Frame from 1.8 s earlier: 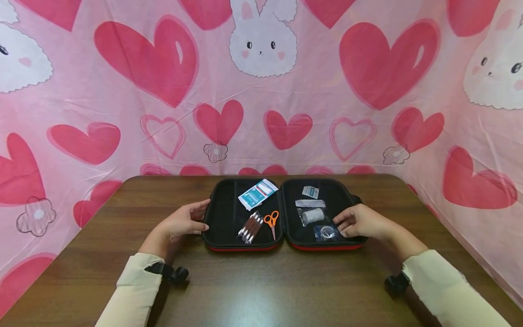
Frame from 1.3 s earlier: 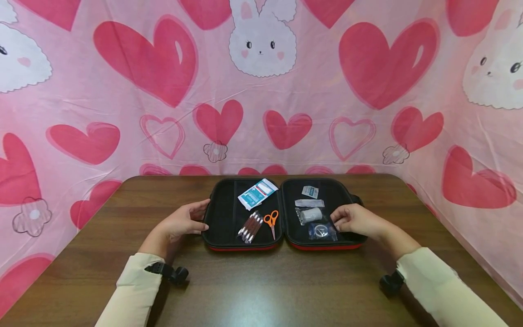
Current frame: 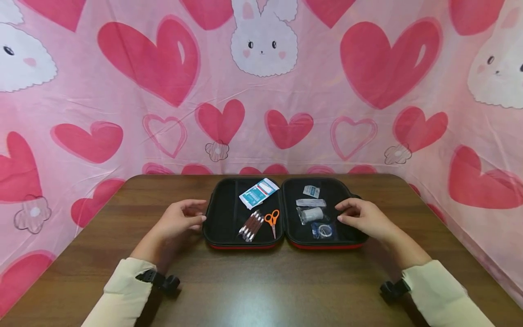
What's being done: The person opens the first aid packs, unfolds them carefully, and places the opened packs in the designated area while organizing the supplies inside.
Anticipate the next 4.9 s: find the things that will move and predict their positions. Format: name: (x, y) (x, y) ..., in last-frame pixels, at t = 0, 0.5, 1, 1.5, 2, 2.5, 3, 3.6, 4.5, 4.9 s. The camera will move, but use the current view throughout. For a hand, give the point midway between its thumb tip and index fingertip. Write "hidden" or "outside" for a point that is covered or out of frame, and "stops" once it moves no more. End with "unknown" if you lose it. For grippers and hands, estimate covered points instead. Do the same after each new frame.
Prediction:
pack of brown cotton swabs: (252, 226) (252, 226) (252, 226) (252, 226) (252, 226) (252, 226) (253, 225) (243, 221) (218, 218) (213, 222)
left hand: (203, 212) (200, 207) (206, 207) (219, 203) (231, 202) (246, 216) (252, 231) (241, 224) (207, 219) (200, 221)
right hand: (339, 215) (352, 209) (363, 204) (364, 203) (363, 212) (361, 214) stops

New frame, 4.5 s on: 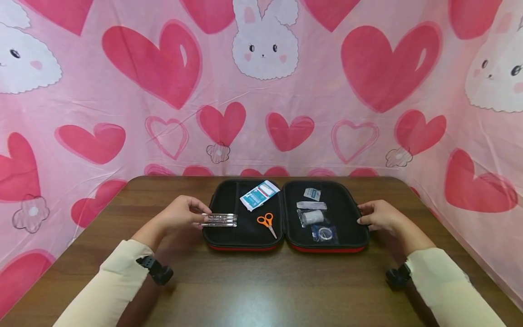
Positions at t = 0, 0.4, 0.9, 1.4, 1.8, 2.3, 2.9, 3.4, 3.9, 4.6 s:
pack of brown cotton swabs: (218, 220) (213, 223) (215, 225) (217, 220) (227, 224) (233, 228) (242, 232) (247, 234) (254, 236) (254, 239)
left hand: (207, 220) (201, 223) (205, 227) (207, 217) (217, 221) (220, 226) (224, 232) (229, 234) (228, 237) (227, 225)

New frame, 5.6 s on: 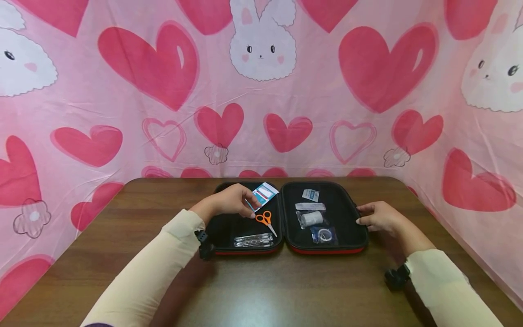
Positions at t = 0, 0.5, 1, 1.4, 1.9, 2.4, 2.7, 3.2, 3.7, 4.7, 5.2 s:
orange-handled scissors: (266, 222) (267, 221) (268, 222) (265, 225) (262, 225) (256, 220) (251, 215) (235, 208) (224, 211) (215, 220) (227, 223)
left hand: (256, 214) (267, 215) (267, 216) (263, 221) (259, 221) (253, 213) (246, 208) (229, 201) (217, 204) (208, 213) (219, 218)

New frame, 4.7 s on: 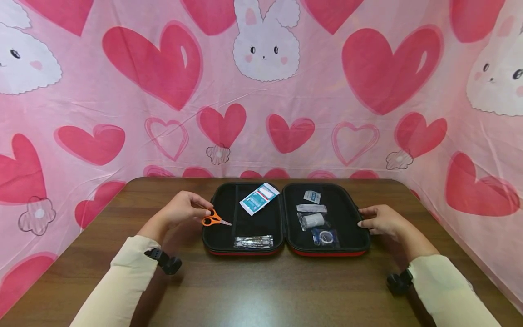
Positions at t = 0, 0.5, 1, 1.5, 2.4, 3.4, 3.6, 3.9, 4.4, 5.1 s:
orange-handled scissors: (217, 220) (229, 223) (233, 225) (243, 227) (249, 228) stops
left hand: (209, 213) (220, 219) (225, 221) (234, 226) (238, 228) (234, 221) (235, 216) (239, 207) (243, 197) (252, 197)

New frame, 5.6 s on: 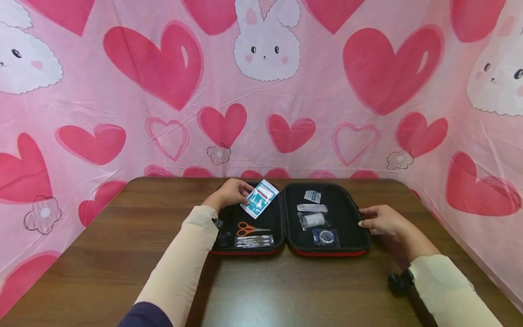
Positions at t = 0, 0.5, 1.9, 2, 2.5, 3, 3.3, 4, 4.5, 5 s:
teal and white flat packet: (260, 199) (253, 191) (217, 200) (214, 200) (206, 200) (208, 201) (214, 203) (223, 204) (234, 206) (240, 210)
left hand: (250, 199) (244, 193) (207, 190) (204, 190) (195, 192) (195, 193) (202, 194) (213, 196) (224, 199) (229, 203)

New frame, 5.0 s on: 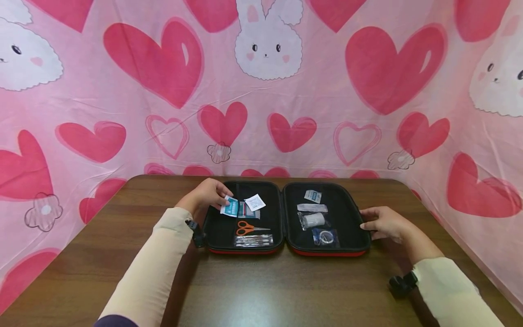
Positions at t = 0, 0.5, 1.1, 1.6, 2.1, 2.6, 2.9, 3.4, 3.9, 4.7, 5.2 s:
teal and white flat packet: (240, 209) (247, 210) (250, 211) (251, 212) (256, 213) stops
left hand: (229, 202) (236, 203) (236, 204) (237, 205) (238, 206) (236, 203) (237, 199) (250, 195) (256, 199) (254, 203) (250, 201)

